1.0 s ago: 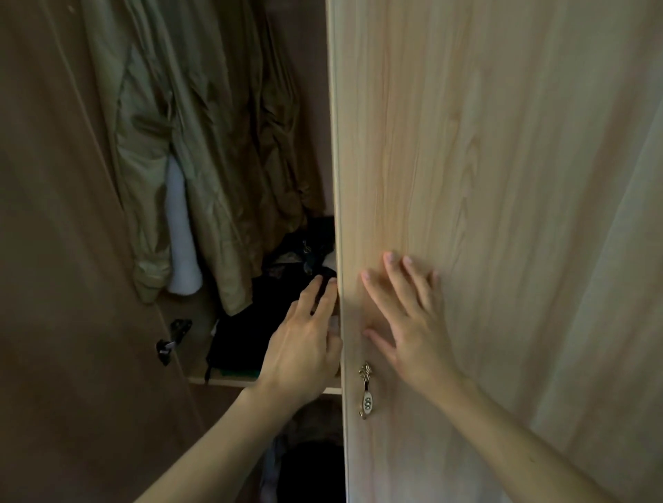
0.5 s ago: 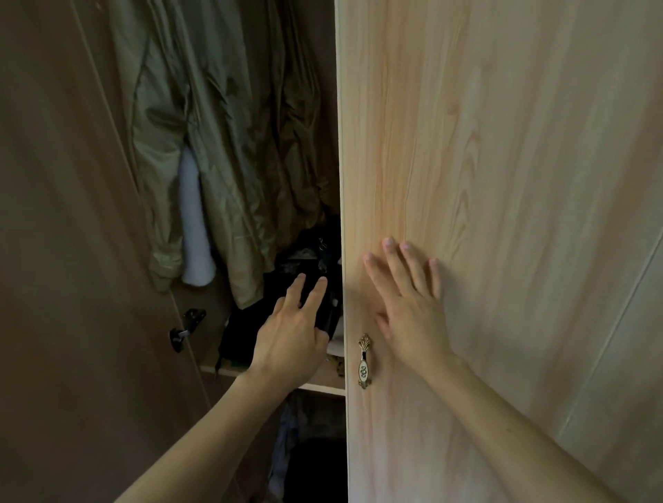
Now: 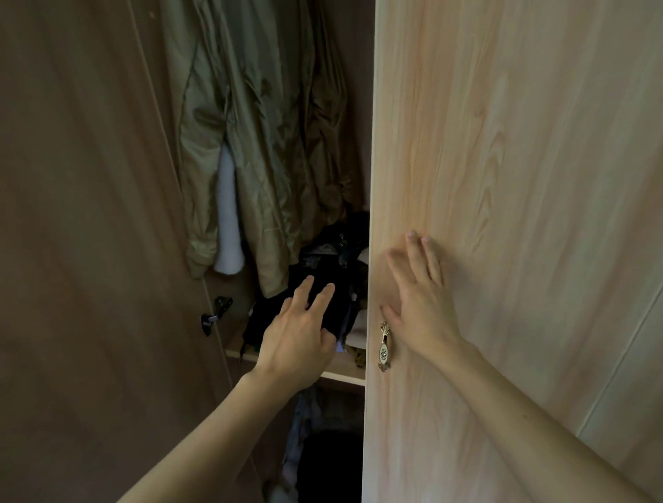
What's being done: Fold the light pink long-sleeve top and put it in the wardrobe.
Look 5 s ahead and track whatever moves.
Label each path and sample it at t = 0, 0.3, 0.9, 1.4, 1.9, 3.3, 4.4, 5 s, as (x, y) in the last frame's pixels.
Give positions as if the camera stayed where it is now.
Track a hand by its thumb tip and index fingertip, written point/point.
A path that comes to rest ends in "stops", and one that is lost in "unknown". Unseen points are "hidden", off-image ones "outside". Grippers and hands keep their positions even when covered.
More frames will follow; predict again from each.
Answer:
light wood wardrobe door (right-hinged): (508, 228) (498, 247) (498, 247) (498, 247) (498, 247) (498, 247) (498, 247) (529, 205)
light wood wardrobe door (left-hinged): (88, 259) (88, 259) (88, 259) (88, 259) (43, 225) (214, 220) (254, 199) (256, 186)
left hand: (324, 324)/(329, 277) (284, 342)/(285, 298) outside/(14, 375) outside outside (220, 355)/(237, 286) (334, 300)/(336, 255) (342, 285)/(350, 241)
right hand: (383, 305)/(393, 253) (331, 327)/(343, 275) (89, 445)/(120, 362) outside outside (223, 382)/(267, 306) (348, 289)/(354, 255) (372, 284)/(400, 225)

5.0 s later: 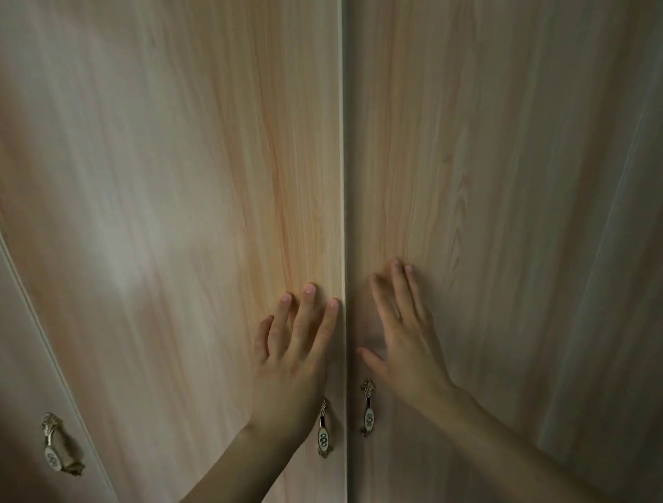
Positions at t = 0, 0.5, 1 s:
light wood wardrobe door (left-hinged): (181, 249) (186, 255) (182, 267)
left hand: (316, 356)/(323, 302) (308, 347)/(321, 298) (318, 368)/(310, 318)
right hand: (355, 348)/(377, 276) (355, 355)/(378, 276) (368, 350)/(378, 292)

